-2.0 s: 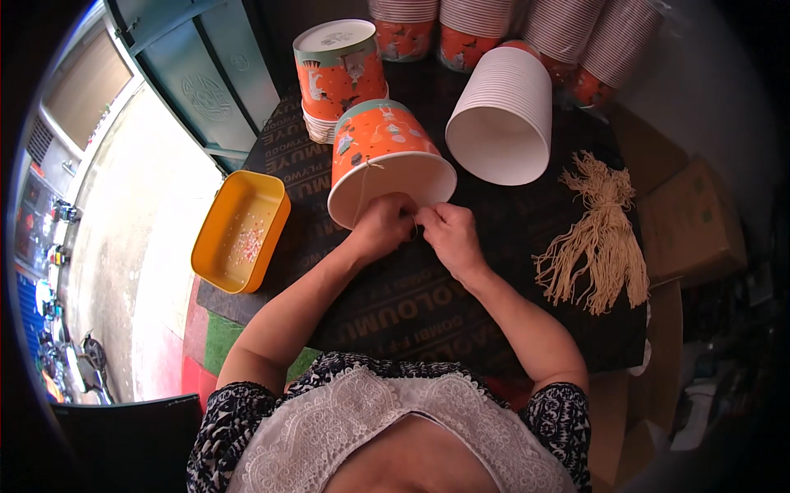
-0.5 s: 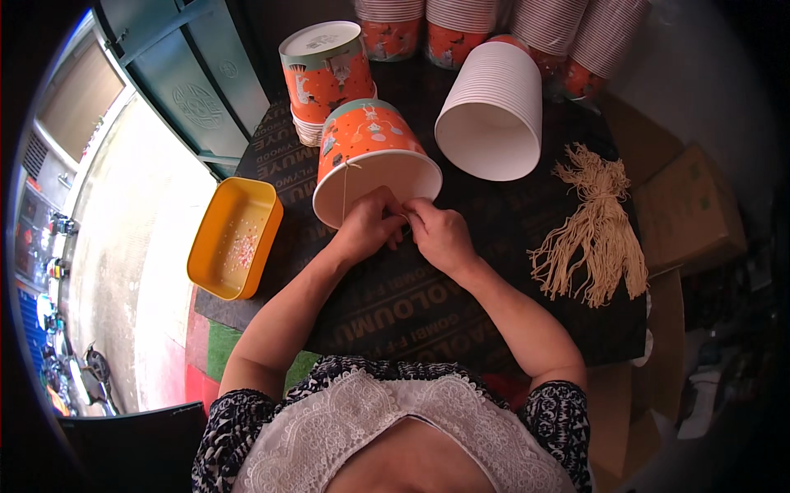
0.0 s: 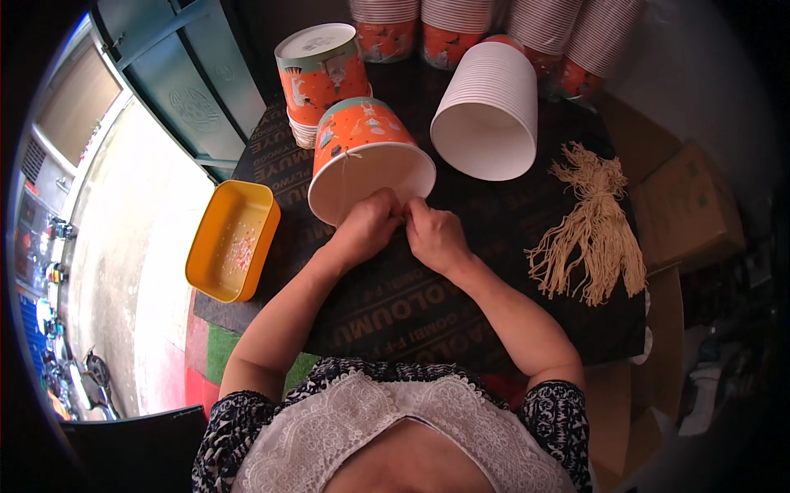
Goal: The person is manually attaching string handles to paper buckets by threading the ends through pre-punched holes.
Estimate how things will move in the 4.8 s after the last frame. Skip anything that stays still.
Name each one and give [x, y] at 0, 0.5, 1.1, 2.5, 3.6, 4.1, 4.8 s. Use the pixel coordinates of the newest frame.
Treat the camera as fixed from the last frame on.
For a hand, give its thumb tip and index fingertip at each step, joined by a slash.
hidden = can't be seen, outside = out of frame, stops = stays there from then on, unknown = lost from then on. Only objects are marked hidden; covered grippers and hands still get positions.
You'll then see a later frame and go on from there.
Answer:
beige string handle: [343, 185] [337, 200] [339, 204] [343, 198] [331, 211] [334, 199] [346, 200]
right hand: [409, 216]/[412, 215] [411, 218]/[414, 214] [416, 207]/[414, 202] [416, 210]/[410, 201] [418, 222]/[414, 212] [422, 218]/[413, 206] [418, 218]/[405, 192]

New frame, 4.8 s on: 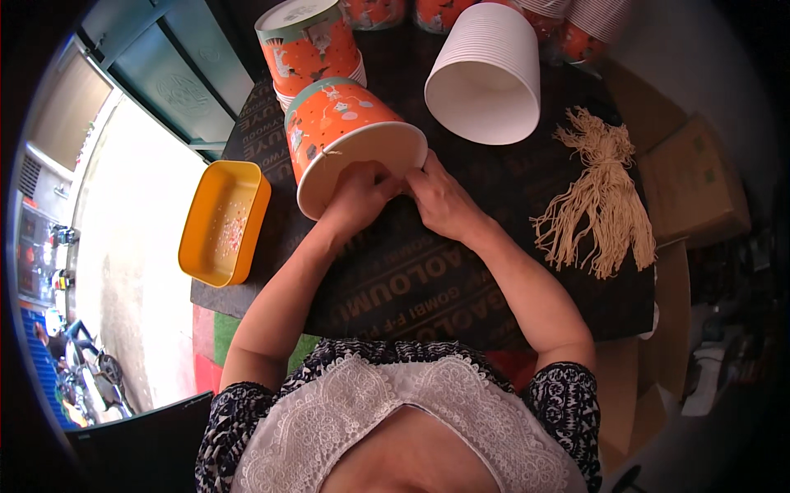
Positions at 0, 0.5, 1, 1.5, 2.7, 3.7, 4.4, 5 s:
beige string handle: [337, 173] [343, 159] [363, 155] [382, 152] [366, 150] [357, 139] [371, 160] [326, 207]
left hand: [402, 184]/[394, 185] [387, 182]/[386, 191] [400, 187]/[399, 185] [406, 189]/[409, 184] [355, 266]/[345, 266] [350, 243]/[342, 245] [367, 184]/[370, 170] [380, 186]/[371, 181]
right hand: [414, 188]/[399, 161] [419, 183]/[409, 174] [405, 189]/[404, 169] [416, 194]/[412, 175] [371, 210]/[369, 198] [348, 183]/[349, 163] [405, 186]/[409, 184] [388, 267]/[367, 246]

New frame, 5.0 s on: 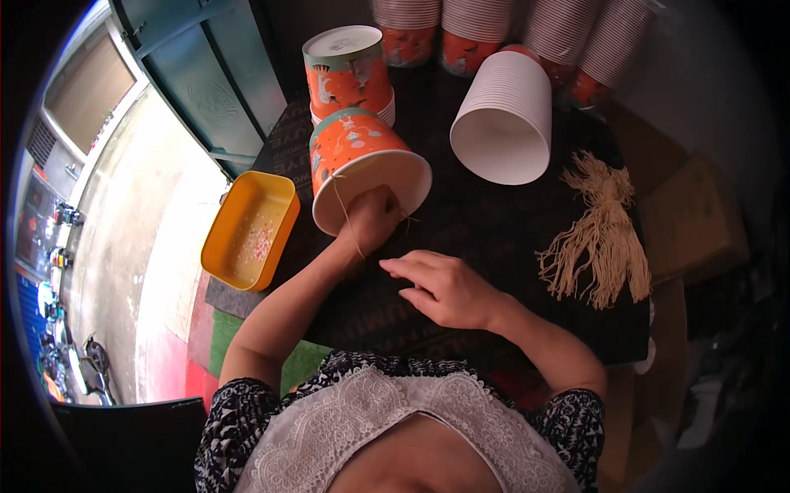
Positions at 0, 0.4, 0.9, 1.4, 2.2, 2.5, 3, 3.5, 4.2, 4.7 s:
beige string handle: [351, 228] [351, 246] [357, 244] [368, 255] [376, 249] [384, 246] [384, 216] [386, 222] stops
left hand: [403, 213]/[394, 208] [399, 218]/[393, 214] [398, 215]/[393, 211] [409, 216]/[401, 215] [404, 214]/[399, 215] [403, 216]/[399, 215] [407, 212]/[401, 214] [403, 213]/[399, 213] [397, 223]/[396, 222] [402, 226]/[397, 225]
right hand: [408, 285]/[392, 264] [430, 229]/[433, 221] [424, 225]/[426, 227] [424, 226]/[425, 225] [421, 215]/[422, 208] [428, 216]/[428, 212] [427, 225]/[427, 221] [421, 226]/[421, 219] [416, 217]/[417, 214] [415, 217]/[416, 215]

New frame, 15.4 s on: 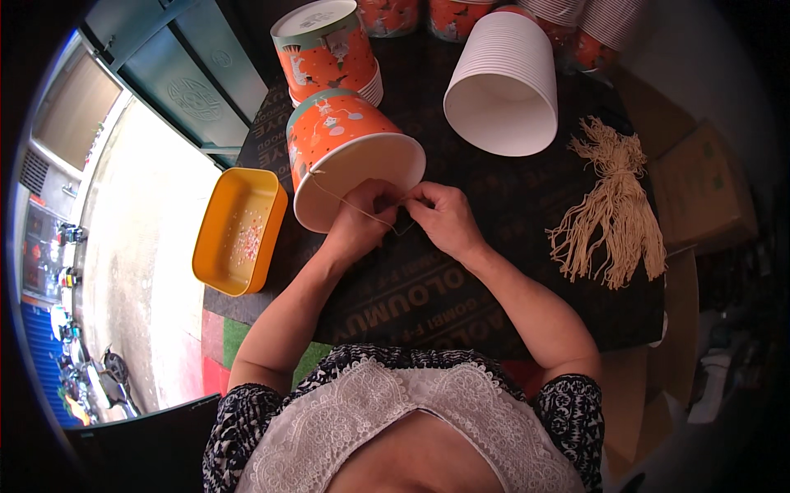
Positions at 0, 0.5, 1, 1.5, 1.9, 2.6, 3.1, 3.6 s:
orange patterned paper bucket: [351, 158] [350, 157] [352, 155] [353, 155] [349, 156] [354, 154] [353, 153] [367, 150]
beige string handle: [372, 216] [372, 217] [371, 215] [372, 213] [375, 211] [372, 209] [392, 205] [361, 175]
left hand: [393, 212]/[395, 200] [394, 209]/[396, 197] [393, 211]/[396, 204] [401, 210]/[398, 205] [397, 202]/[395, 204] [391, 204]/[385, 210] [390, 210]/[385, 210] [397, 221]/[392, 219]
right hand: [410, 202]/[406, 199] [409, 201]/[407, 198] [410, 199]/[408, 197] [408, 198]/[406, 195] [414, 197]/[413, 194] [422, 205]/[427, 204] [423, 204]/[425, 200] [426, 174]/[436, 187]

